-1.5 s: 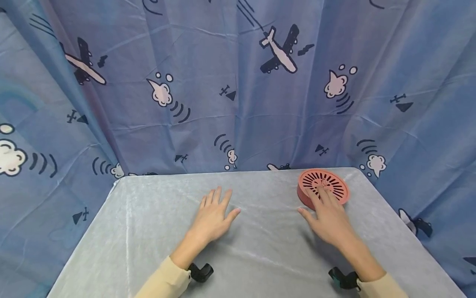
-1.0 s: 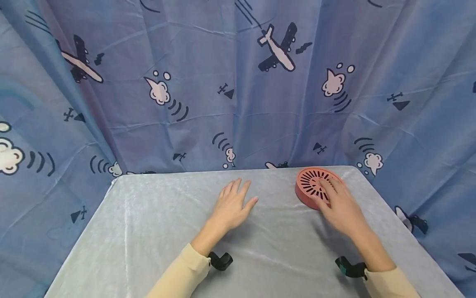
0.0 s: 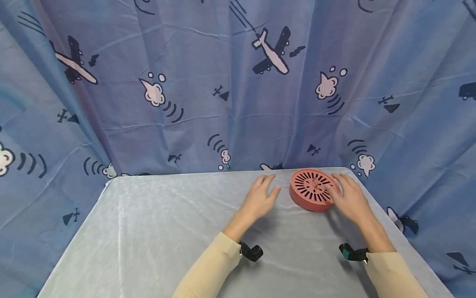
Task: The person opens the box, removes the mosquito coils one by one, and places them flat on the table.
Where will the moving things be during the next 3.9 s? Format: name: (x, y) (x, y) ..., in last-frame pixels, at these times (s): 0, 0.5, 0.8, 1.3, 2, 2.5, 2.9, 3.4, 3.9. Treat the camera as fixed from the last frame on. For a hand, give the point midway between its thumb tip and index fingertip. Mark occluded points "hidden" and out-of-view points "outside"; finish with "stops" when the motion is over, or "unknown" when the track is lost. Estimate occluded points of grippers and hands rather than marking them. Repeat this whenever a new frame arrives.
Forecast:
round salmon-pink box base: (312, 197) (312, 197) (313, 197) (314, 197) (311, 197) (298, 192) (286, 190) (269, 188) (250, 192)
slotted salmon-pink lid: (314, 186) (314, 186) (313, 187) (314, 186) (310, 185) (298, 181) (287, 178) (269, 178) (249, 181)
left hand: (285, 179) (296, 180) (299, 184) (304, 185) (301, 185) (288, 180) (277, 178) (259, 178) (239, 182)
right hand: (337, 179) (338, 182) (337, 184) (336, 186) (335, 185) (322, 181) (312, 178) (294, 178) (274, 181)

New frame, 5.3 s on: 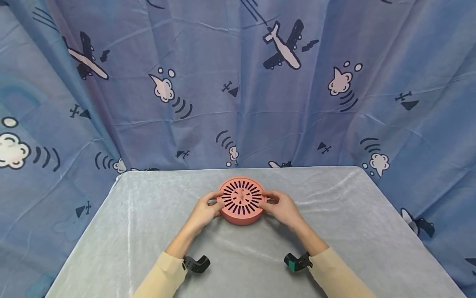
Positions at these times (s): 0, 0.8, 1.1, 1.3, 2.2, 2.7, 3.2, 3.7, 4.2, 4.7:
slotted salmon-pink lid: (242, 197) (242, 197) (240, 197) (240, 197) (241, 195) (250, 190) (265, 180) (275, 173) (275, 177) (273, 186)
right hand: (269, 197) (261, 184) (252, 186) (247, 188) (247, 187) (257, 182) (271, 173) (282, 166) (283, 169) (281, 178)

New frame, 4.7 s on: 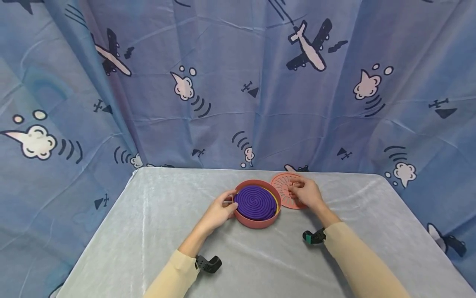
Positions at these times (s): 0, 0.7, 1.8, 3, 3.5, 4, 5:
purple mosquito coil: (256, 203) (256, 203) (255, 203) (255, 204) (257, 203) (258, 202) (276, 197)
right hand: (297, 182) (301, 183) (268, 186) (261, 190) (266, 190) (270, 192) (291, 185)

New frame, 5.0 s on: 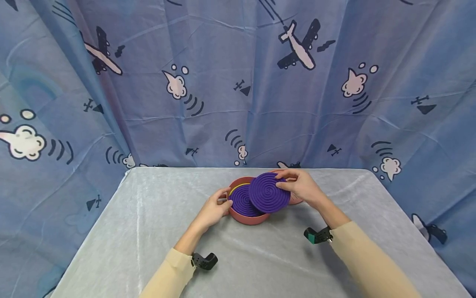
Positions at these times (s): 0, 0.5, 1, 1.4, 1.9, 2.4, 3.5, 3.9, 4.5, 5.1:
purple mosquito coil: (269, 193) (287, 192) (304, 192) (316, 194) (325, 197) (327, 201) stops
right hand: (284, 181) (302, 182) (320, 181) (332, 184) (341, 188) (343, 192) (347, 194) (328, 191) (302, 192) (282, 186)

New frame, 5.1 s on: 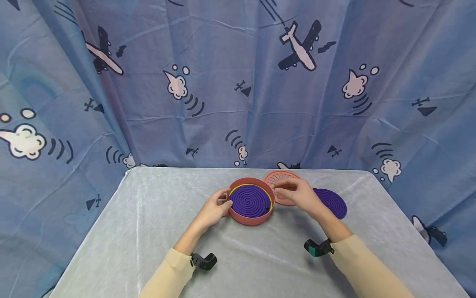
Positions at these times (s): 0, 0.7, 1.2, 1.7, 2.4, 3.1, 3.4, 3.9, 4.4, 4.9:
purple mosquito coil: (249, 201) (249, 201) (250, 202) (249, 202) (251, 202) (251, 201) (251, 200) (252, 196) (264, 195) (286, 197)
right hand: (283, 187) (264, 183) (257, 184) (252, 187) (254, 186) (259, 189) (260, 189) (264, 183) (277, 181) (298, 184)

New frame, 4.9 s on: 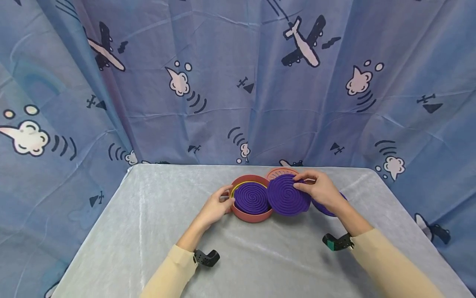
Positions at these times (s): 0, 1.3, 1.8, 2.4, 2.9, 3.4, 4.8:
purple mosquito coil: (289, 195) (344, 208) (363, 212) (375, 221) (373, 224) stops
right hand: (301, 182) (357, 195) (378, 201) (391, 211) (393, 212) (385, 208) (300, 185)

